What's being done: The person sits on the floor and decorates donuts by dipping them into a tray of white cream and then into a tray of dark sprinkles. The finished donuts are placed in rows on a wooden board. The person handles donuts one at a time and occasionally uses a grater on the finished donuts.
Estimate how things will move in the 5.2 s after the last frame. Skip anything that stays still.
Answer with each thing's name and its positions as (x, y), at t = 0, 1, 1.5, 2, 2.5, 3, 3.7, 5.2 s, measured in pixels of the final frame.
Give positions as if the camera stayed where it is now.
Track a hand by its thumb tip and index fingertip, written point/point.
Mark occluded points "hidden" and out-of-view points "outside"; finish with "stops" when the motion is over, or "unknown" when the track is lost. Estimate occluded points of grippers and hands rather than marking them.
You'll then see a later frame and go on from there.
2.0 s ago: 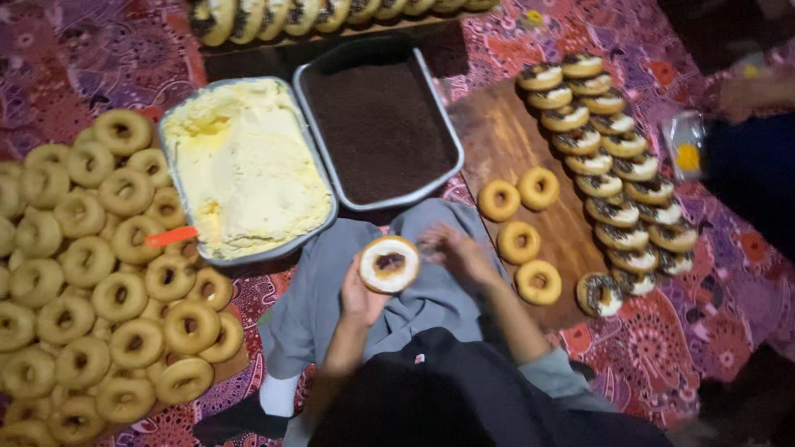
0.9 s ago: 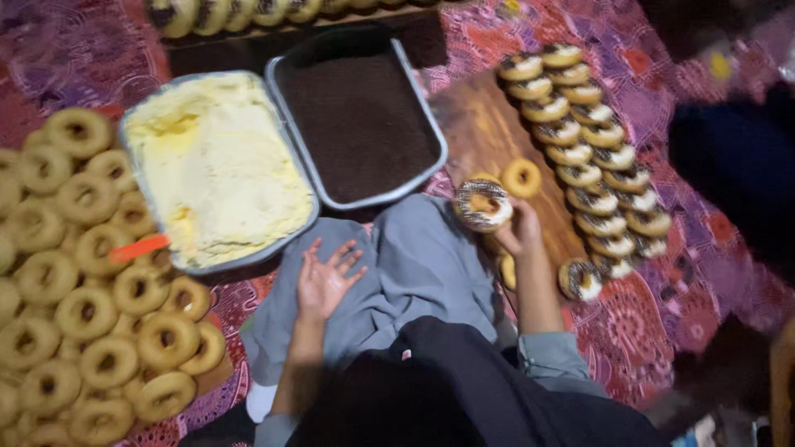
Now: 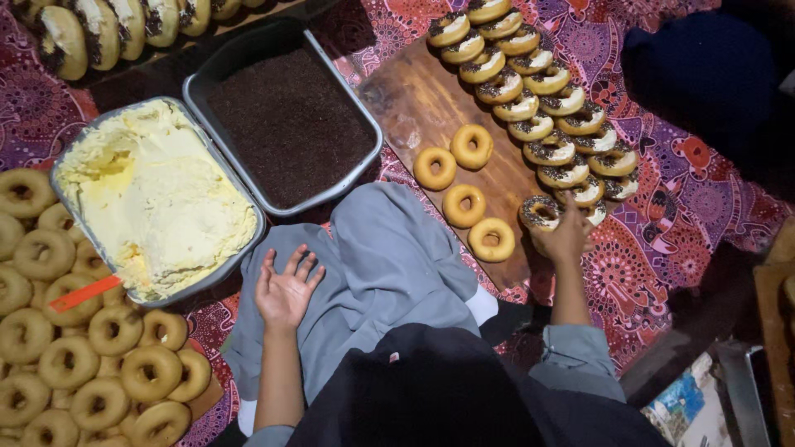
ring donut: (540, 212) (528, 231) stops
ring donut: (435, 168) (449, 206) (287, 247) (190, 315) (203, 352) (196, 282) (228, 309) (426, 196)
ring donut: (471, 147) (424, 165) (260, 300) (235, 341) (235, 352) (225, 340) (214, 325) (273, 303)
left hand: (262, 266)/(274, 250) (257, 281)/(273, 263) (260, 302)/(249, 293) (206, 362)/(216, 336) (209, 358)/(215, 330) (197, 361)/(207, 325) (212, 334)/(209, 312) (245, 317)/(263, 290)
right hand: (527, 232)/(569, 193) (425, 162)/(440, 157) (298, 252)/(290, 239) (217, 321)/(192, 314) (226, 332)/(200, 330) (225, 305)/(210, 300) (230, 314)/(232, 296) (453, 189)/(441, 183)

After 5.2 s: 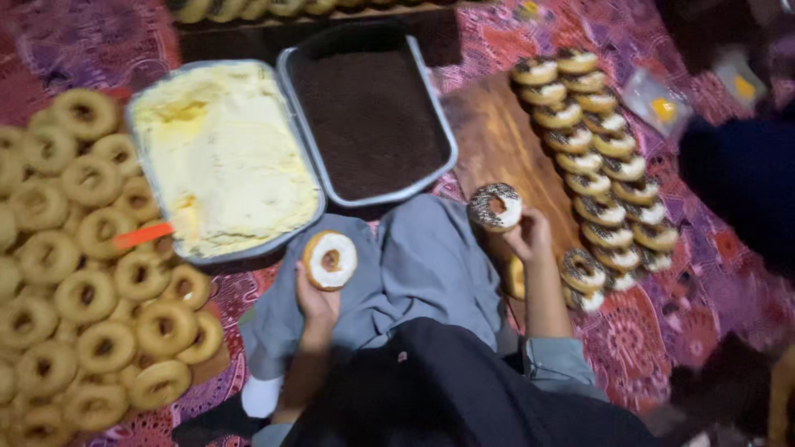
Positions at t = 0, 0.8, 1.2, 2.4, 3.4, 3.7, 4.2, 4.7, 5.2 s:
ring donut: (494, 207) (566, 255) stops
ring donut: (329, 260) (379, 259) (387, 163) (559, 228) stops
ring donut: (511, 236) (511, 236) (511, 236) (511, 236) (511, 236) (511, 236) (511, 236) (306, 253) (222, 320)
ring donut: (515, 277) (515, 277) (515, 277) (515, 277) (515, 277) (515, 277) (513, 220) (285, 288) (249, 321)
left hand: (296, 265)/(317, 246) (342, 251)/(363, 245) (322, 264)/(339, 253) (310, 247)/(334, 235) (309, 246)/(332, 233) (310, 244)/(334, 232) (313, 253)/(334, 241) (276, 291)/(277, 277) (218, 321)/(237, 291)
right hand: (522, 209)/(511, 200) (404, 222)/(389, 223) (384, 155)/(382, 149) (567, 250)/(605, 229) (547, 232)/(588, 201) (542, 261)/(574, 261) (501, 221)/(516, 216) (319, 270)/(318, 251) (267, 308)/(242, 297)

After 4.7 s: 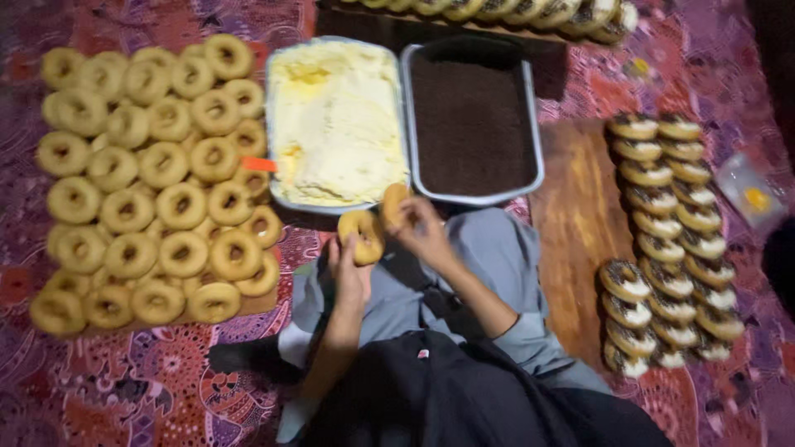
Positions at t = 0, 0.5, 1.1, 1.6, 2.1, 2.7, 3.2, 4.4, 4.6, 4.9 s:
ring donut: (396, 209) (313, 239) (350, 177) (347, 227) (388, 195) (432, 162) (481, 187) (613, 268) stops
ring donut: (360, 237) (317, 255) (327, 242) (323, 232) (345, 228) (360, 235) (391, 253) (407, 252) (398, 253) (419, 210)
left hand: (349, 238)/(352, 228) (289, 247)/(312, 228) (301, 239)/(320, 221) (312, 232)/(328, 210) (314, 224)/(341, 204) (331, 233)/(359, 218) (360, 250)/(384, 241) (382, 236)/(399, 232) (383, 239)/(395, 234) (380, 233)/(405, 232)
right hand: (398, 231)/(401, 214) (341, 247)/(325, 229) (343, 208)/(334, 187) (371, 253)/(359, 234) (377, 234)/(377, 202) (438, 187)/(436, 162) (497, 179)/(485, 173) (435, 222)/(419, 229) (428, 234)/(410, 232) (451, 208)/(434, 200)

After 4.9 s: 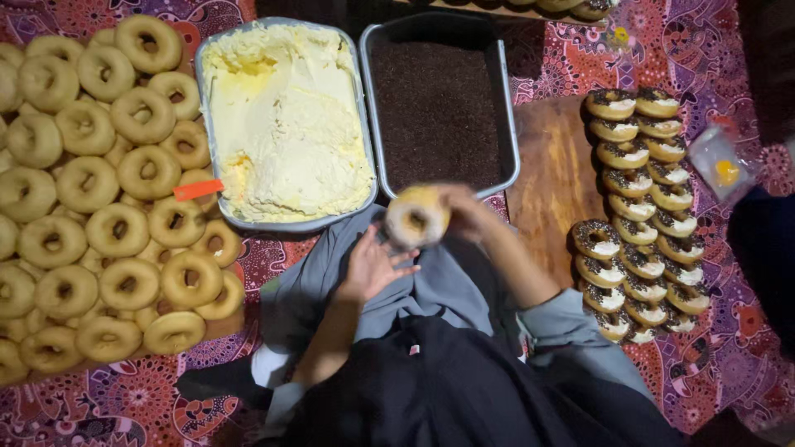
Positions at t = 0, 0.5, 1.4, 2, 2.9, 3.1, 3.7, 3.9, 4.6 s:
ring donut: (417, 217) (443, 156) (603, 212) (602, 222) stops
ring donut: (191, 278) (191, 278) (191, 278) (191, 278) (310, 281) (302, 279) (312, 192) (307, 219) (338, 234)
ring donut: (174, 333) (174, 333) (174, 333) (170, 326) (261, 312) (251, 311) (282, 279) (284, 280) (293, 286)
left hand: (369, 229)/(395, 224) (365, 228)/(387, 219) (181, 302)/(195, 299) (181, 300)/(163, 336) (275, 276)/(280, 269) (268, 278)/(279, 260) (264, 258)/(298, 230) (266, 256)/(298, 230) (276, 248)/(310, 226)
right hand: (443, 200)/(424, 190) (438, 165)/(436, 154) (640, 220)/(645, 226) (585, 229)/(585, 215) (328, 285)/(332, 257) (323, 281)/(322, 257) (325, 218)/(313, 201) (327, 235)/(311, 215) (351, 263)/(335, 231)

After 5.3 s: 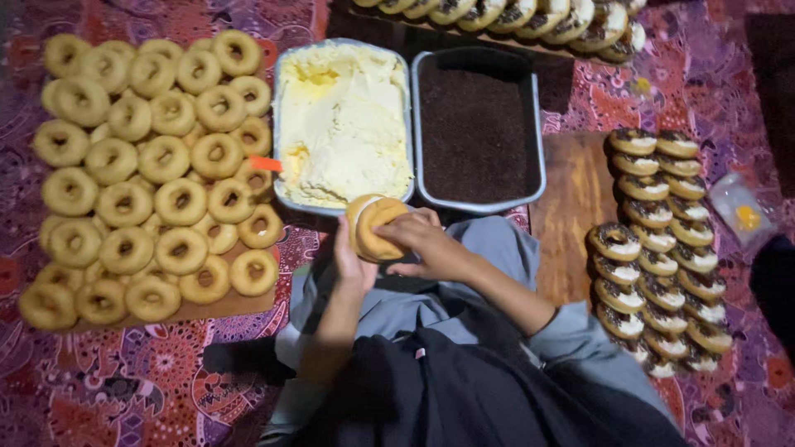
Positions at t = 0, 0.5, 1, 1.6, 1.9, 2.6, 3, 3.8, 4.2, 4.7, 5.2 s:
ring donut: (383, 228) (465, 157) (586, 208) (620, 221) stops
ring donut: (363, 223) (384, 229) (414, 222) (449, 249) (493, 161) (533, 205) (613, 207) stops
left hand: (338, 221)/(366, 205) (350, 222)/(377, 211) (382, 210)/(413, 204) (423, 222)/(449, 225) (381, 226)/(394, 229) (369, 228)/(382, 230) (376, 232)/(387, 229) (377, 241)/(389, 236) stops
right hand: (406, 248)/(399, 211) (465, 173)/(469, 157) (604, 224)/(608, 214) (537, 229)/(519, 227) (488, 169)/(487, 155) (562, 212)/(550, 199) (627, 228)/(637, 215) (593, 241)/(647, 213) (596, 223)/(639, 204) (465, 197)/(462, 191) (612, 233)/(616, 230)

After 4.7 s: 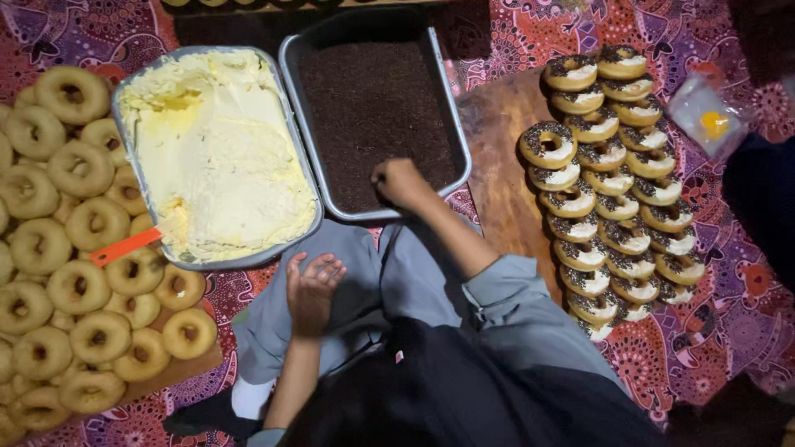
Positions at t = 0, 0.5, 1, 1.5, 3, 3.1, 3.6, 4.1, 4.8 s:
ring donut: (189, 333) (189, 333) (189, 333) (189, 333) (171, 322) (152, 314) (153, 272) (190, 346) (228, 317)
ring donut: (180, 286) (180, 286) (180, 286) (180, 286) (180, 286) (180, 286) (189, 271) (222, 326) (268, 278)
left hand: (289, 267)/(305, 254) (290, 266)/(305, 253) (290, 266)/(304, 253) (293, 267)/(306, 253) (180, 313)/(170, 332) (168, 306)/(163, 319) (161, 267)/(177, 254) (203, 338)/(210, 312) (228, 311)/(234, 292)
right hand: (380, 182)/(375, 176) (552, 172)/(556, 167) (561, 176)/(557, 167) (551, 159)/(553, 151) (387, 149)/(393, 141) (390, 148)/(395, 142) (388, 151)/(392, 140) (264, 283)/(257, 249) (282, 258)/(276, 238)

